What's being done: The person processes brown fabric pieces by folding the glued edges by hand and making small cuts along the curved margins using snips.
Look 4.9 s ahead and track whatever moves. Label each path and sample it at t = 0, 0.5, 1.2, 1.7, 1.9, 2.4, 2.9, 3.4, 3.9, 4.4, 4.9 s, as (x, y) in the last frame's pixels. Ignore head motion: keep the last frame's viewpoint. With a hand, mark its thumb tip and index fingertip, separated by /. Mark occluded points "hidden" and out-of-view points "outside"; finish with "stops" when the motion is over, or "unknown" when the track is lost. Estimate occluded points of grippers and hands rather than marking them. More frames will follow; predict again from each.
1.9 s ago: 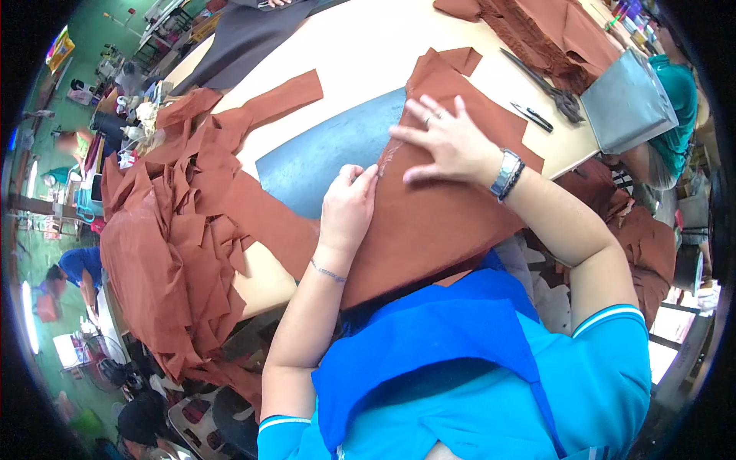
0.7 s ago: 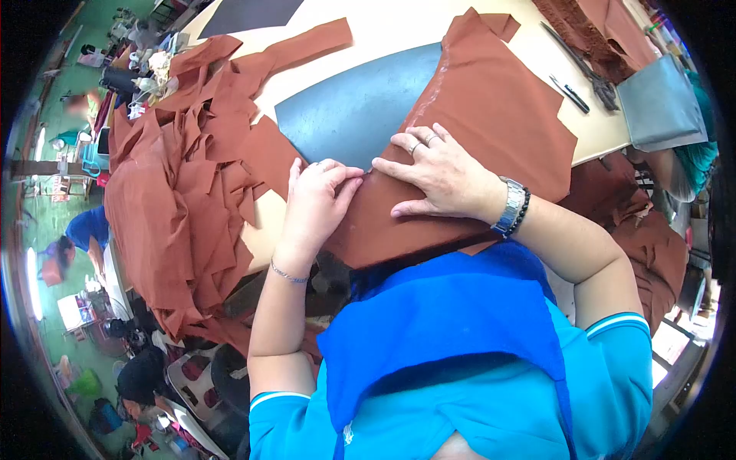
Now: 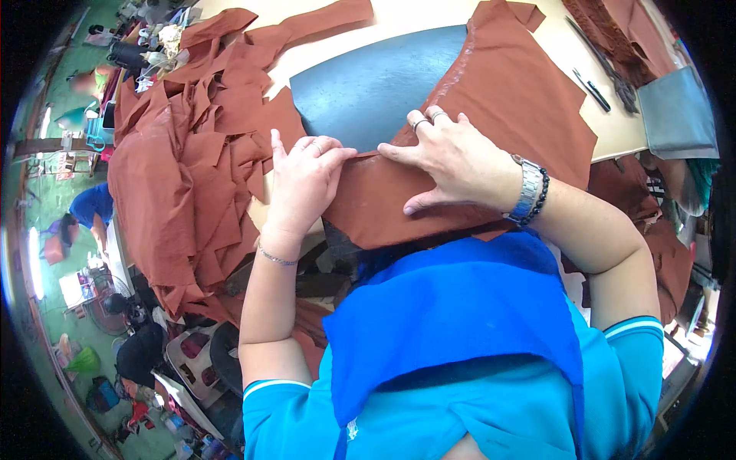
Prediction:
brown fabric piece: (489, 132) (489, 134) (428, 161) (209, 331) (232, 395) (292, 349) (214, 396) stops
brown fabric piece: (155, 195) (155, 195) (155, 195) (155, 195) (155, 195) (155, 195) (155, 195) (139, 177) (285, 115) (437, 44) (418, 117)
left hand: (342, 158)/(347, 155) (331, 164)/(345, 154) (300, 211)/(296, 198) (166, 411)/(162, 398) outside (273, 347)/(273, 349) (128, 212)/(124, 213) (121, 126)/(125, 129) (341, 96)/(343, 83) (230, 129)/(202, 128) (373, 149)/(345, 131)
right hand: (412, 205)/(389, 144) (401, 213)/(369, 148) (380, 188)/(374, 117) (408, 88)/(395, 58) (407, 92)/(392, 65) (407, 97)/(392, 69) (404, 101)/(392, 72) (407, 93)/(398, 69) (383, 101)/(373, 52) (548, 42)/(549, 28) (494, 50)/(505, 23)

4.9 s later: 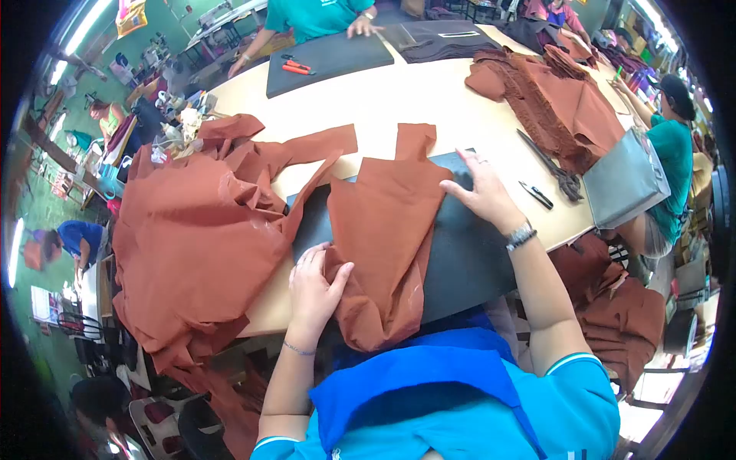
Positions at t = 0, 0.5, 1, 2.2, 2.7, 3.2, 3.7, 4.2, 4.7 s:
brown fabric piece: (385, 242) (393, 191) (399, 166) (393, 173) (397, 168) (398, 163) (387, 170) (394, 169) (397, 167)
small black thread snips: (537, 194) (537, 194) (537, 194) (422, 246) (421, 242) (417, 241) (406, 197) (477, 217) (468, 208)
left hand: (350, 266)/(329, 249) (260, 153)/(236, 142) (377, 234)/(354, 234) (368, 221)/(364, 205) (370, 223)/(365, 205) (372, 224)/(367, 205) (275, 195)/(263, 186) (425, 208)/(422, 200) (422, 200)/(419, 199)
right hand: (447, 182)/(458, 156) (509, 126)/(511, 131) (554, 203)/(556, 186) (412, 222)/(398, 241) (413, 225)/(403, 244) (408, 224)/(400, 241) (395, 209)/(406, 191) (474, 195)/(454, 206) (463, 188)/(446, 199)

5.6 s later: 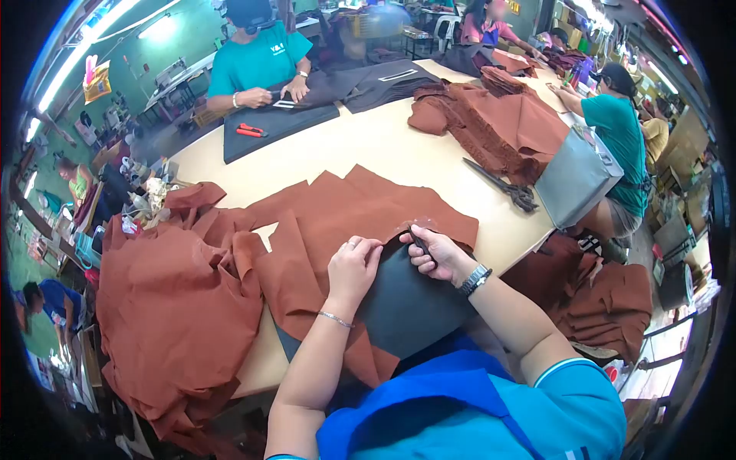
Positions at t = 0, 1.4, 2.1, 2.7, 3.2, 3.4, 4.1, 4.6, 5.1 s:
brown fabric piece: (345, 216) (346, 219) (344, 229) (324, 264) (369, 296) (380, 296) (379, 300) (385, 301) (379, 307)
small black thread snips: (419, 242) (420, 248) (496, 195) (500, 208) stops
left hand: (379, 248)/(378, 246) (376, 246)/(374, 244) (334, 287)/(324, 248) (345, 311)/(301, 293) (373, 301)/(327, 264) (411, 281)/(391, 234) (415, 257)/(412, 251) (394, 255)/(400, 254) (382, 255)/(389, 256)
right hand: (414, 227)/(406, 241) (416, 232)/(406, 248) (484, 193)/(490, 189) (445, 246)/(444, 237) (493, 227)/(477, 215) (485, 232)/(469, 224) (436, 244)/(429, 243) (440, 252)/(429, 250) (426, 268)/(417, 255)

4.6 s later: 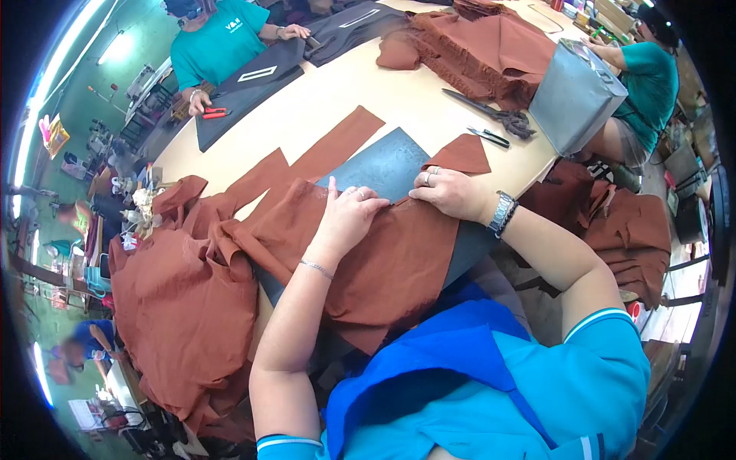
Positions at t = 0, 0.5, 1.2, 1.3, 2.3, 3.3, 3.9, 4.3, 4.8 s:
brown fabric piece: (374, 259) (367, 267) (358, 265) (357, 266) (393, 252) (402, 256) (405, 263) (397, 269) (388, 260)
left hand: (375, 208)/(383, 205) (362, 210)/(371, 210) (342, 201)/(351, 198) (342, 201)/(351, 198) (344, 278)/(305, 246) (346, 236)/(345, 228) (343, 265)/(341, 256) (337, 283)/(336, 273) (330, 294)/(327, 282)
right hand: (425, 198)/(413, 196) (411, 218)/(399, 204) (394, 213)/(372, 200) (389, 210)/(368, 198) (412, 210)/(413, 174) (366, 215)/(351, 199) (374, 219)/(352, 216) (367, 242)/(344, 238) (365, 269)/(340, 261)

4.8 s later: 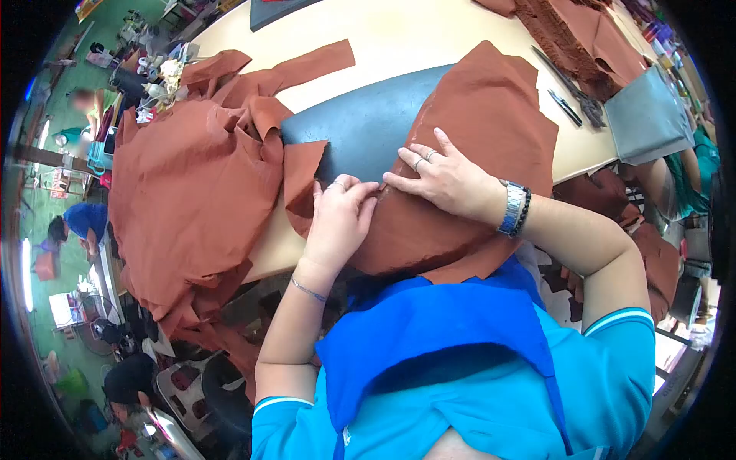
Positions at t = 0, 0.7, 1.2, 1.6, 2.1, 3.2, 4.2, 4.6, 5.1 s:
brown fabric piece: (460, 178) (458, 176) (459, 177) (456, 162) (456, 162) (182, 381) (228, 404) stops
brown fabric piece: (193, 193) (193, 193) (193, 193) (193, 193) (193, 193) (193, 193) (193, 193) (193, 193) (183, 179)
left hand: (373, 200)/(372, 187) (343, 208)/(353, 200) (332, 210)/(340, 203) (369, 252)/(360, 220) (333, 252)/(306, 251) (158, 440)/(151, 426) (234, 347)/(225, 357) (205, 155)/(175, 153) (157, 146)/(152, 140)
right hand: (420, 184)/(395, 167) (409, 199)/(377, 188) (396, 205)/(361, 192) (413, 258)/(375, 226) (640, 348)/(653, 356) (428, 120)/(416, 117) (425, 122)/(415, 122) stops

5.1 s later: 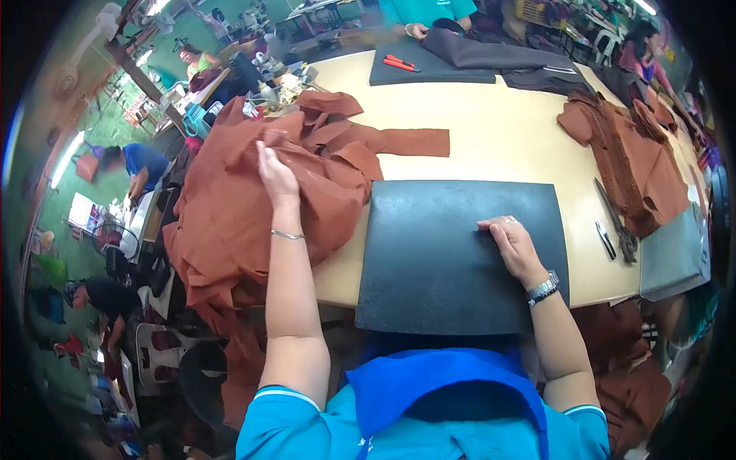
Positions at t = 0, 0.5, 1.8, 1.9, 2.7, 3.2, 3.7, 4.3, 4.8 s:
brown fabric piece: (282, 190) (423, 194) (493, 198) (490, 202) (457, 228) (459, 212) (469, 149) (487, 216) (485, 209)
small black thread snips: (606, 240) (606, 240) (606, 240) (606, 240) (606, 240) (606, 240) (608, 244) (611, 247) (515, 220)
left hand: (265, 148)/(260, 139) (466, 216)/(471, 185) (413, 192)/(387, 171) (408, 186)/(391, 170) (401, 275)/(419, 283) (365, 214)/(363, 196) (296, 135)/(310, 132) (424, 251)/(426, 243) (446, 253)/(446, 242)
right hand: (492, 226)/(483, 227) (480, 229)/(474, 219) (586, 211)/(573, 198) (585, 214)/(573, 203) (526, 225)/(521, 206) (583, 203)/(569, 182) (626, 150)/(626, 130) (614, 252)/(618, 245) (517, 226)/(523, 217)

